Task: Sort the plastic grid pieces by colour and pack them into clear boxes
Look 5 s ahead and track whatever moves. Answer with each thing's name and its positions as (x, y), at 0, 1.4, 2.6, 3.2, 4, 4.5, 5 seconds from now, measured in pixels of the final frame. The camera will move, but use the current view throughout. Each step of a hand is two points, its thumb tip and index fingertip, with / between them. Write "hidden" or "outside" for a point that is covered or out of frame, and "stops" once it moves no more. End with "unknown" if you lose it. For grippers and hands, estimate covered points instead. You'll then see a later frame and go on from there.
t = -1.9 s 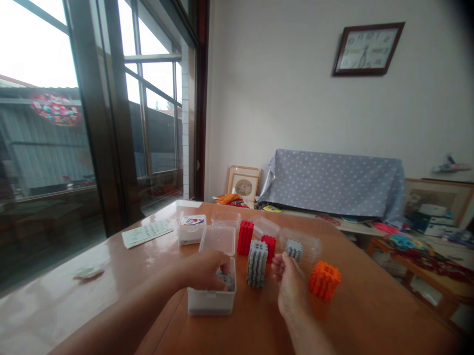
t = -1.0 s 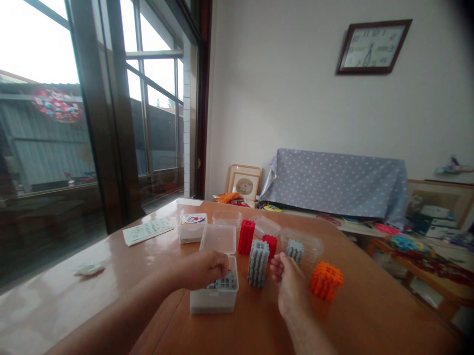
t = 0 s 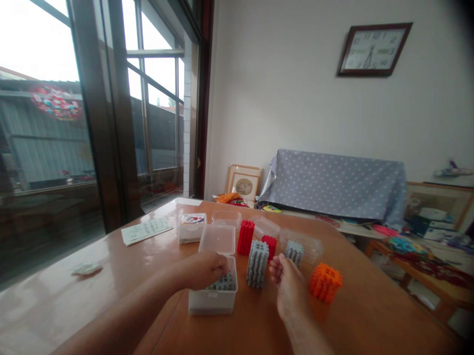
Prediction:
grey plastic grid piece: (259, 247) (260, 244) (207, 277) (206, 284) (206, 278) stops
left hand: (225, 273)/(221, 283) (261, 254)/(268, 241) (202, 287)/(211, 275) (204, 277)/(209, 279) (229, 253)/(231, 257) (260, 258)/(265, 240) (257, 255)/(263, 244)

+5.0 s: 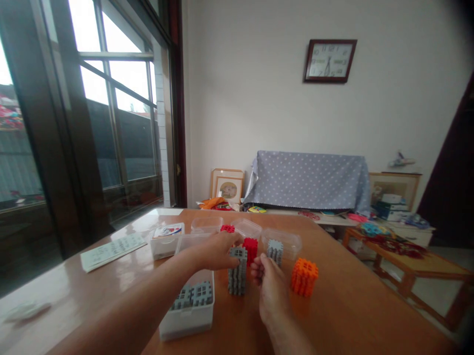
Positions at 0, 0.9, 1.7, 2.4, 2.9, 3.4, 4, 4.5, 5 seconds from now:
grey plastic grid piece: (238, 252) (205, 267) (197, 286) (201, 291) (201, 298) (201, 297) (201, 297) (202, 291) (202, 291)
left hand: (234, 262)/(241, 250) (200, 277)/(209, 265) (192, 300)/(201, 286) (195, 304)/(200, 291) (192, 293)/(198, 299) (196, 289)/(201, 296) (198, 290)/(201, 297) (220, 261)/(224, 260) (231, 264)/(239, 251)

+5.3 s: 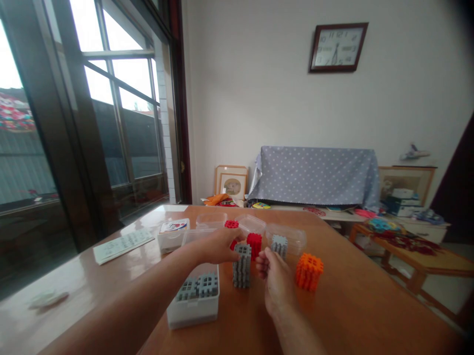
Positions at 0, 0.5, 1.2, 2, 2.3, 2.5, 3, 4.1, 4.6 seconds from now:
grey plastic grid piece: (243, 249) (242, 248) (242, 247) (228, 245) (197, 265) (190, 279) (189, 287) (189, 293) hidden
left hand: (237, 258)/(244, 245) (236, 253)/(242, 241) (237, 258)/(243, 242) (227, 255)/(232, 243) (195, 275)/(202, 263) (183, 290)/(191, 274) (180, 299)/(189, 286) (184, 289)/(194, 297) (193, 291)/(203, 297)

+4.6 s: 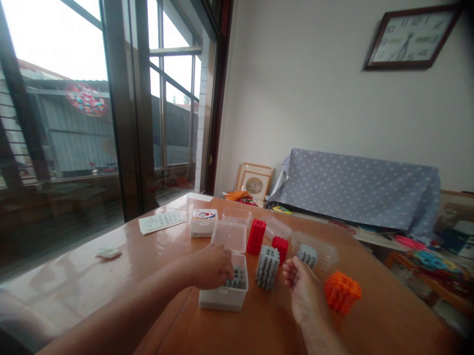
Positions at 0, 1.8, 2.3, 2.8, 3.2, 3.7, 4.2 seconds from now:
left hand: (224, 277)/(233, 285) (211, 236)/(212, 238) (215, 247)/(217, 236) (215, 247)/(215, 241) (215, 248)/(215, 241) (215, 244)/(217, 237) (215, 244)/(217, 238)
right hand: (294, 259)/(290, 263) (236, 286)/(229, 268) (199, 266)/(198, 256) (202, 255)/(203, 265) (209, 253)/(208, 255) (286, 247)/(287, 240) (275, 261)/(275, 244)

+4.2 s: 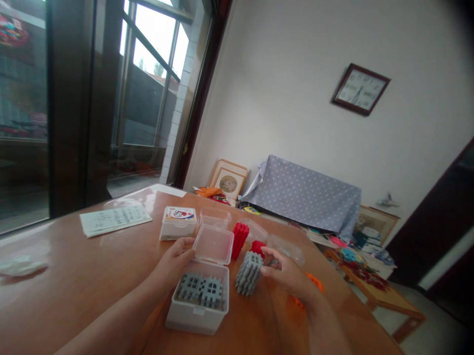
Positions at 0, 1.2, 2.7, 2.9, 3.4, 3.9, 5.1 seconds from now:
grey plastic grid piece: (254, 259) (217, 282) (209, 290) stops
grey plastic grid piece: hidden hidden (253, 261) (253, 261) (253, 261) (254, 260) (193, 285)
right hand: (263, 269)/(260, 251) (223, 296)/(223, 273) (200, 298)/(203, 309) (218, 285)/(216, 287) (263, 266)/(261, 249) (263, 267)/(260, 253) (194, 290)/(196, 283)

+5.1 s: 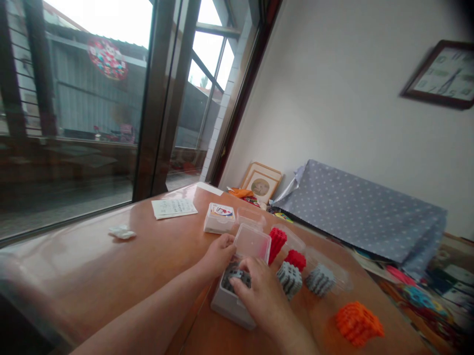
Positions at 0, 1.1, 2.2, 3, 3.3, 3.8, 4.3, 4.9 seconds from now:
left hand: (238, 251)/(238, 245) (238, 251)/(238, 245) (238, 248)/(239, 245) (238, 249)/(239, 245) (238, 249)/(238, 245) (239, 250)/(239, 245) (240, 248)/(240, 245) (244, 238)/(233, 229)
right hand: (237, 280)/(240, 275) (244, 277)/(233, 264) (273, 276)/(268, 271) (255, 293)/(246, 282) (243, 294)/(244, 277) (242, 287)/(240, 276) (299, 266)/(293, 271) (331, 273)/(322, 282)

